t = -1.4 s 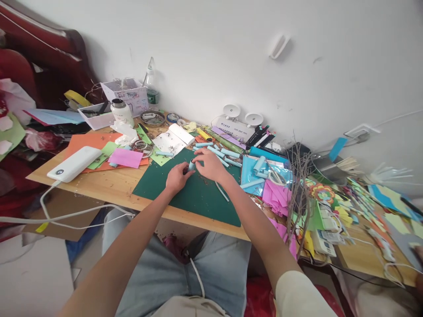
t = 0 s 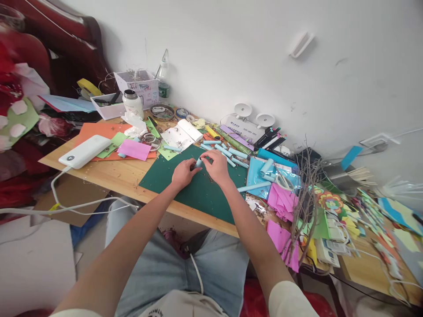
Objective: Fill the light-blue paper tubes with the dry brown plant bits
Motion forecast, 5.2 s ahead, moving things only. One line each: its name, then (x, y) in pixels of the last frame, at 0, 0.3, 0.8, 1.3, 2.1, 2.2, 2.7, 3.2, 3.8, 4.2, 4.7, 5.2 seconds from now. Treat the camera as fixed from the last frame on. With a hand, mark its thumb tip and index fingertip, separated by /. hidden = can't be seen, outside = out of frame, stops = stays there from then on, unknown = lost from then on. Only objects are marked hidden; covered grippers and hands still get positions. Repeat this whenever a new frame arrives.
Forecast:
thin pale stick: (227, 185) (226, 182) (226, 176) (223, 142) (215, 149) (215, 150) (219, 150) (212, 148) (214, 150) stops
right hand: (204, 157)/(200, 159) (218, 161)/(214, 161) (227, 179)/(225, 182) (212, 147)/(212, 147) (205, 152)/(204, 159) (204, 153)/(202, 159) (206, 152)/(204, 158) (206, 151)/(205, 158) (202, 153)/(201, 160) (206, 152)/(205, 160) stops

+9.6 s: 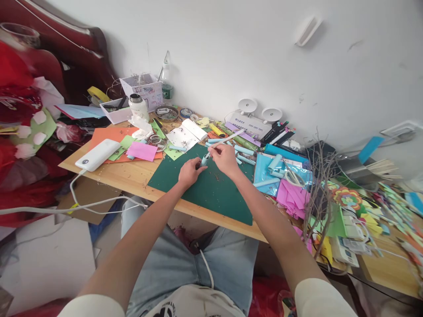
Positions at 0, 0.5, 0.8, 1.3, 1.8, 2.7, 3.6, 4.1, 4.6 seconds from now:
light-blue paper tube: (204, 161) (203, 161) (204, 161) (204, 160) (204, 161) (205, 159) (183, 158) (186, 163) (186, 163)
thin pale stick: (226, 140) (217, 146) (220, 144) (222, 143) (222, 142) (238, 137) (223, 173) stops
light-blue paper tube: hidden hidden hidden hidden hidden hidden hidden (231, 157) (204, 164)
left hand: (205, 166)/(202, 167) (206, 167)/(202, 167) (206, 167)/(202, 167) (206, 167)/(202, 167) (206, 167)/(202, 167) (206, 167)/(201, 167) (179, 164)/(177, 153) (202, 174)/(203, 162) (201, 155)/(204, 160)
right hand: (209, 149)/(209, 157) (208, 149)/(211, 159) (207, 150)/(209, 159) (210, 149)/(212, 158) (208, 151)/(210, 159) (223, 144)/(222, 151) (246, 151)/(245, 145) (232, 161)/(232, 154) (224, 174)/(224, 168)

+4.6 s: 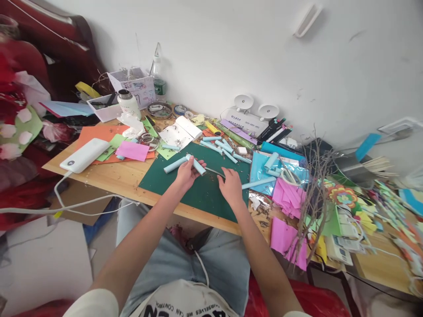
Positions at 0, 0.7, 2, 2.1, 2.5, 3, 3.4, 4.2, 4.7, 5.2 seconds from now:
thin pale stick: (215, 173) (216, 195) (209, 202) (209, 202) (211, 201) (214, 219) (215, 230) (210, 215) (210, 217) (213, 226)
light-blue paper tube: (196, 165) (202, 167) (207, 178) (207, 179) (208, 179) (208, 179) (211, 183) (206, 186) stops
left hand: (193, 156)/(197, 160) (199, 163)/(203, 163) (208, 172)/(211, 175) (208, 172)/(211, 175) (209, 173)/(213, 177) (210, 172)/(212, 178) (212, 175)/(214, 181) (208, 178)/(210, 183) (208, 181)/(210, 187) (205, 179)/(209, 186)
right hand: (217, 175)/(218, 169) (215, 205)/(209, 213) (210, 203)/(209, 214) (210, 203)/(209, 215) (210, 203)/(208, 214) (210, 195)/(208, 206) (210, 203)/(209, 213) (209, 223)/(205, 227) (207, 218)/(208, 226) (213, 233)/(208, 242)

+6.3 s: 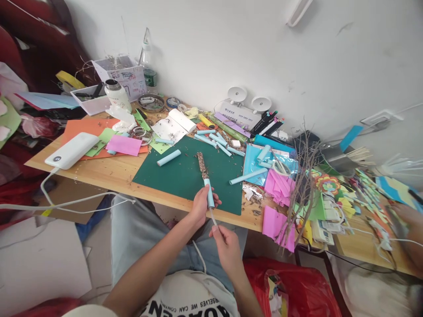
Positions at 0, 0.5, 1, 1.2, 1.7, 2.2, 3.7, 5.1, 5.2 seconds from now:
thin pale stick: (214, 220) (228, 209) (223, 202) (221, 200) (239, 211) (231, 171) (241, 150) stops
light-blue paper tube: (209, 193) (212, 175) (214, 182) (215, 184) (209, 182) (224, 176) (246, 152) stops
left hand: (210, 185)/(214, 191) (210, 168)/(211, 170) (213, 176)/(212, 175) (213, 177)/(211, 176) (205, 173)/(205, 176) (221, 172)/(213, 171) (199, 163)/(202, 166) stops
right hand: (214, 227)/(213, 242) (241, 227)/(241, 240) unknown

